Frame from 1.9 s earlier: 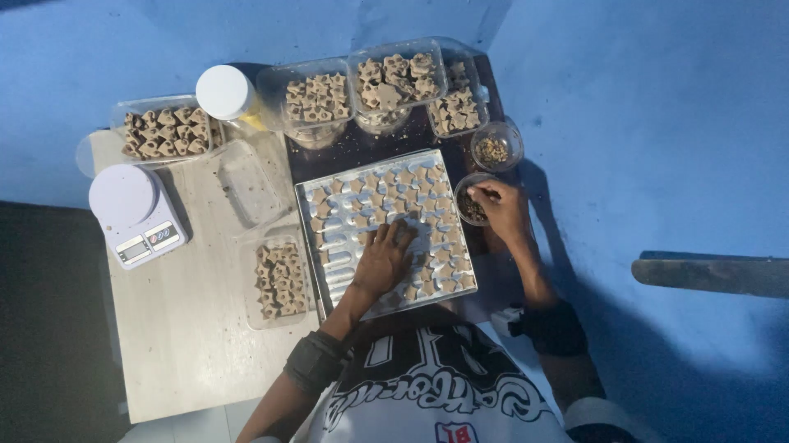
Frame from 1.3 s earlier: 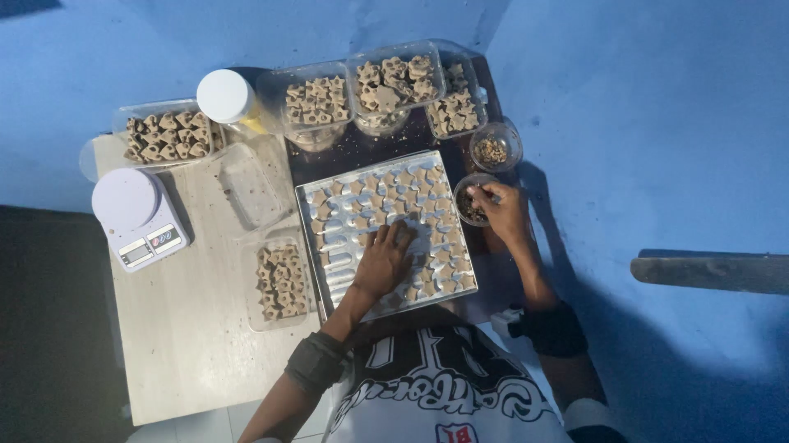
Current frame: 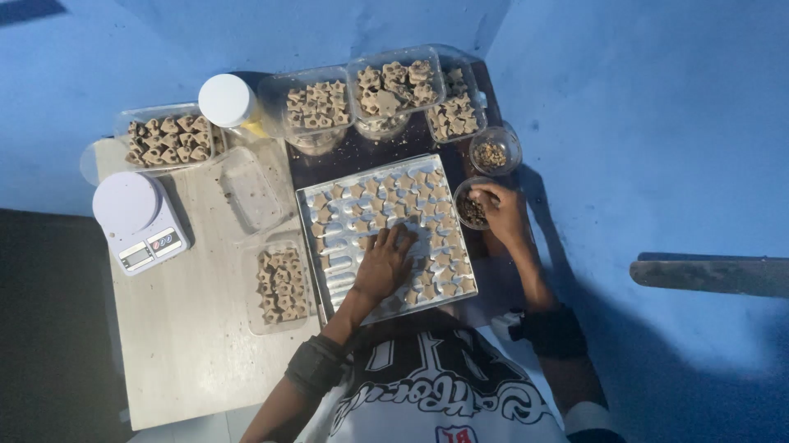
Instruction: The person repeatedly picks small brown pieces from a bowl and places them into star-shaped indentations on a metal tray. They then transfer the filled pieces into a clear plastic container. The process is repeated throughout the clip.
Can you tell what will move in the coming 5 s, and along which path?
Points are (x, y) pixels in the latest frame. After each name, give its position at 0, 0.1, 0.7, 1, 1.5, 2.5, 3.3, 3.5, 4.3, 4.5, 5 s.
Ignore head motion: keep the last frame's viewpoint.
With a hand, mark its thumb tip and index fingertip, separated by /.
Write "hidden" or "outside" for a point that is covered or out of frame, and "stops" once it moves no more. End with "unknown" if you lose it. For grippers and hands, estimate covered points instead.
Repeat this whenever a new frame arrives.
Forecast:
right hand: (475, 193)/(472, 187) (471, 196)/(475, 202) (475, 193)/(472, 188) (470, 195)/(474, 190) (473, 193)/(470, 188) (466, 200)/(467, 194) (467, 198)/(465, 194) (463, 200)/(464, 202) (466, 198)/(462, 193) (459, 202)/(460, 202) (459, 202)/(457, 197)

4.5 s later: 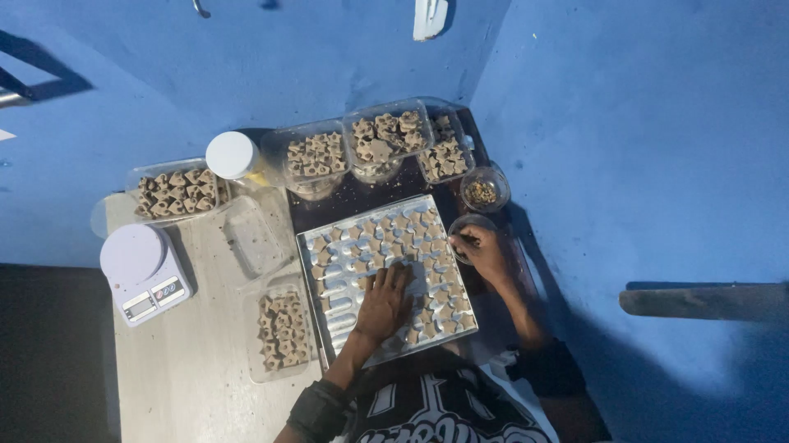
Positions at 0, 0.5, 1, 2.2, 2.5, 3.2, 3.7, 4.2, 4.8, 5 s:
small brown filling piece: (450, 240) (452, 240) (452, 236) (450, 240) (446, 238) (437, 240) (431, 244) (413, 260) stops
right hand: (451, 239)/(453, 239) (452, 239)/(449, 234) (454, 237)/(450, 240) (449, 242)/(447, 244) (447, 240)/(445, 243) (440, 244)/(437, 238) (439, 251)/(436, 243) (419, 265)/(415, 259) (418, 272)/(416, 266) (419, 275)/(414, 268)

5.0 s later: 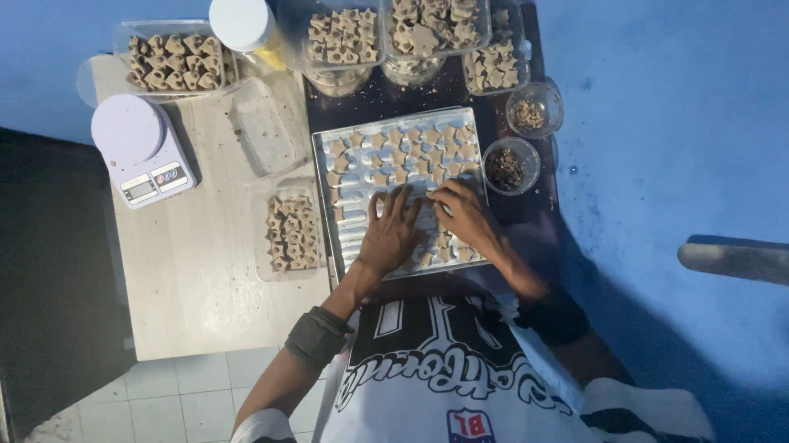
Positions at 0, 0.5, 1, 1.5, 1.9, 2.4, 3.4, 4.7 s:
star-shaped dough piece: (422, 201) (428, 202) (423, 208) (390, 205) (334, 200) (265, 209) (272, 218) (265, 210)
left hand: (422, 234)/(420, 197) (417, 232)/(415, 195) (391, 238)/(382, 204) (300, 259)/(278, 232) (269, 269)/(237, 243) (275, 273)/(240, 244) (276, 274)/(241, 244) (376, 260)/(373, 235)
right hand: (435, 206)/(431, 198) (429, 215)/(432, 196) (422, 217)/(421, 202) (394, 210)/(386, 195) (343, 203)/(335, 195) (257, 207)/(257, 200) (272, 211)/(255, 204) (415, 247)/(407, 233)

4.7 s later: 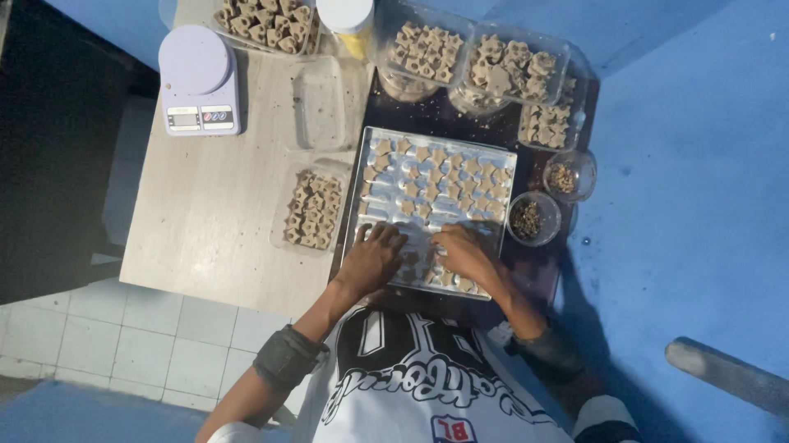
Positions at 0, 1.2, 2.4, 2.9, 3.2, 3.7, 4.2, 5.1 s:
left hand: (402, 261)/(405, 236) (402, 264)/(406, 238) (406, 263)/(408, 237) (412, 260)/(415, 232) (425, 257)/(426, 231) (439, 260)/(448, 230) (440, 264)/(450, 234) (444, 260)/(456, 227)
right hand: (438, 259)/(434, 244) (439, 262)/(437, 253) (445, 237)/(444, 229) (462, 219)/(458, 209) (488, 219)/(490, 206) (531, 223)/(536, 209) (525, 218)/(528, 212) (530, 211)/(534, 206)

